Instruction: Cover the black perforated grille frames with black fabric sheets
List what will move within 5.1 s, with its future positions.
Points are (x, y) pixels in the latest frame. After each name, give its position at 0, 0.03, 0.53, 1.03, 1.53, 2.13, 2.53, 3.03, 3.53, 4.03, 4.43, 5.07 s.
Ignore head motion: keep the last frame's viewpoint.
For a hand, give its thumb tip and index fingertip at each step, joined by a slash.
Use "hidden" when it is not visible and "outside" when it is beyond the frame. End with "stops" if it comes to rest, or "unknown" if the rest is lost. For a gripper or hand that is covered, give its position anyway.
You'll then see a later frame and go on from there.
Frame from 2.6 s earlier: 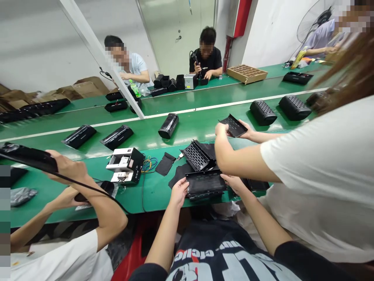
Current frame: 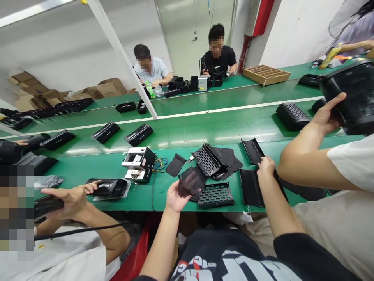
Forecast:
black perforated grille frame: (215, 195) (215, 195) (215, 195) hidden hidden (214, 193) (214, 194) (215, 196) (213, 190) (216, 187) (218, 182) (219, 181)
black fabric sheet: (192, 182) (192, 182) (210, 190) (213, 197) (215, 195) (214, 196) (215, 196) (215, 198) (213, 191) (216, 188) (218, 183) (219, 182)
left hand: (180, 180)/(188, 177) (181, 180)/(189, 177) (195, 181)/(201, 181) (198, 184)/(206, 185) (201, 190)/(202, 191) (201, 191)/(201, 193) (200, 191)/(197, 185) (201, 192)/(198, 192) (200, 190)/(196, 185) (200, 186)/(199, 183) (199, 184)/(196, 174) (202, 188)/(196, 172)

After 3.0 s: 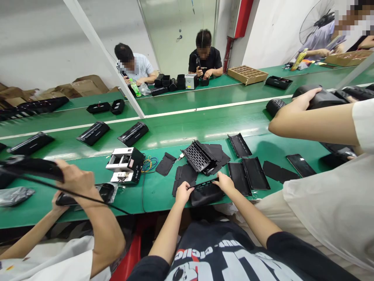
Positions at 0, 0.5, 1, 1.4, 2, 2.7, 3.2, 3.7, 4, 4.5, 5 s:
black perforated grille frame: (206, 192) (204, 186) (206, 182) (208, 176) (209, 175) (215, 169) (258, 140) stops
black fabric sheet: (206, 194) (204, 187) (206, 183) (207, 178) (208, 177) (213, 171) (257, 142) stops
stack of black perforated grille frames: (198, 157) (198, 157) (198, 157) (198, 157) (198, 157) (198, 157) (198, 157) (198, 157) (196, 153) (199, 153) (209, 176)
left hand: (193, 189)/(189, 190) (191, 187)/(186, 182) (190, 183)/(189, 181) (189, 181)/(186, 171) (192, 184)/(186, 170) (190, 177)/(188, 168) (182, 182)/(182, 177) (190, 172)/(187, 169) (195, 163)/(194, 162) (199, 164)/(199, 159) (203, 184)/(204, 183)
right hand: (214, 183)/(217, 179) (214, 176)/(216, 177) (219, 173)/(217, 170) (224, 169)/(222, 162) (226, 165)/(222, 159) (231, 167)/(231, 168) (267, 146)/(265, 146) (265, 145)/(264, 143) (228, 149)/(228, 148) (206, 159)/(206, 155) (215, 192)/(218, 186)

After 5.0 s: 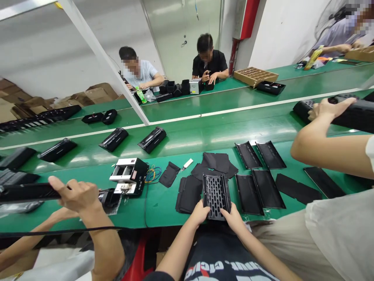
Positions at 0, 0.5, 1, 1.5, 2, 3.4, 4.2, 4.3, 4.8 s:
stack of black perforated grille frames: (216, 195) (216, 199) (215, 199) (215, 199) (213, 228) stops
black fabric sheet: (200, 171) (200, 171) (200, 171) (208, 168) (210, 175) (191, 212) (204, 199) (210, 196) (237, 181)
left hand: (209, 200)/(210, 198) (199, 201)/(200, 201) (195, 174)/(190, 173) (199, 168)/(200, 166) (198, 177)/(199, 171) (196, 225)/(195, 213) (185, 205)/(182, 209) (182, 201)/(180, 204) (180, 192)/(179, 197)
right hand: (222, 209)/(226, 201) (223, 210)/(229, 197) (222, 213)/(233, 198) (222, 212)/(232, 197) (224, 186)/(207, 181) (215, 220)/(212, 199) (221, 199)/(220, 202) (226, 193)/(226, 196) (250, 180)/(248, 181)

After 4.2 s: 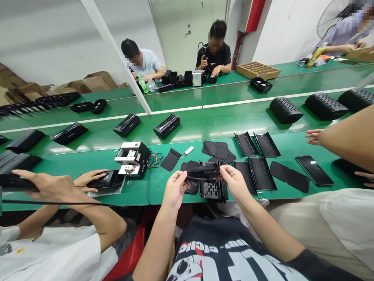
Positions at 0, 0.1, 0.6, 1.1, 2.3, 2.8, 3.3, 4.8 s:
black perforated grille frame: (213, 187) (213, 187) (213, 187) (213, 187) (213, 187) (213, 187) (212, 183) (204, 173)
black fabric sheet: (205, 171) (209, 170) (233, 164) (216, 166) (213, 176) (215, 182) (211, 185) (204, 174)
left hand: (188, 173)/(185, 179) (185, 172)/(182, 176) (181, 173)/(179, 178) (201, 172)/(194, 162) (197, 181)/(194, 174) (203, 193)/(201, 187) (209, 200)/(210, 208) (184, 174)/(180, 168)
right hand: (220, 170)/(218, 174) (224, 167)/(224, 170) (246, 161)/(244, 162) (227, 162)/(224, 159) (228, 160)/(225, 158) (223, 161)/(221, 162) (210, 169)/(209, 168) (222, 160)/(221, 163)

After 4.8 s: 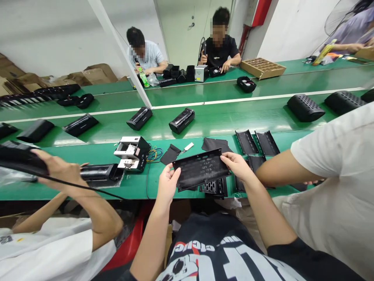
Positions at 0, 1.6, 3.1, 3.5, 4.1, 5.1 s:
black perforated grille frame: (202, 169) (247, 153) (281, 172) stops
black fabric sheet: (202, 169) (246, 153) (281, 172) stops
black fabric sheet: hidden hidden hidden (179, 166) (195, 169) (233, 160)
black perforated grille frame: (214, 186) (214, 186) (214, 186) (214, 186) (214, 186) (213, 175)
left hand: (182, 169)/(178, 164) (202, 160)/(199, 154) unknown
right hand: (220, 156)/(220, 160) (265, 165)/(267, 168) (230, 163)/(230, 159) (194, 198)/(186, 196) (215, 165)/(209, 158) (238, 160)/(236, 158)

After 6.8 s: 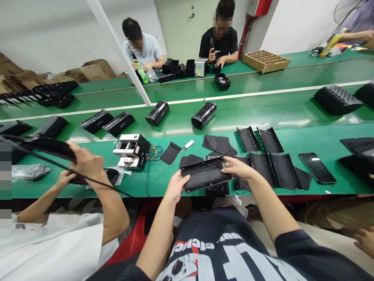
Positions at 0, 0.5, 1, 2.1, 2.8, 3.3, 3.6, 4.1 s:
black fabric sheet: (205, 174) (205, 174) (203, 172) (229, 138) (227, 143) stops
black perforated grille frame: (205, 173) (205, 173) (203, 171) (229, 138) (227, 143) stops
black fabric sheet: (191, 161) (191, 161) (191, 161) (191, 161) (191, 161) (189, 170) (186, 171) (181, 173)
left hand: (192, 176)/(190, 170) (187, 174)/(188, 170) (185, 174)/(186, 170) (180, 186)/(178, 179) (186, 180)/(180, 178) (181, 179)/(179, 180) (176, 176)/(177, 177) (175, 178)/(175, 179)
right hand: (221, 171)/(217, 162) (220, 167)/(217, 163) (220, 164)/(216, 160) (236, 139)/(234, 139) (236, 146)/(235, 145) (222, 151)/(223, 146) (214, 160)/(211, 155) (210, 168)/(207, 164)

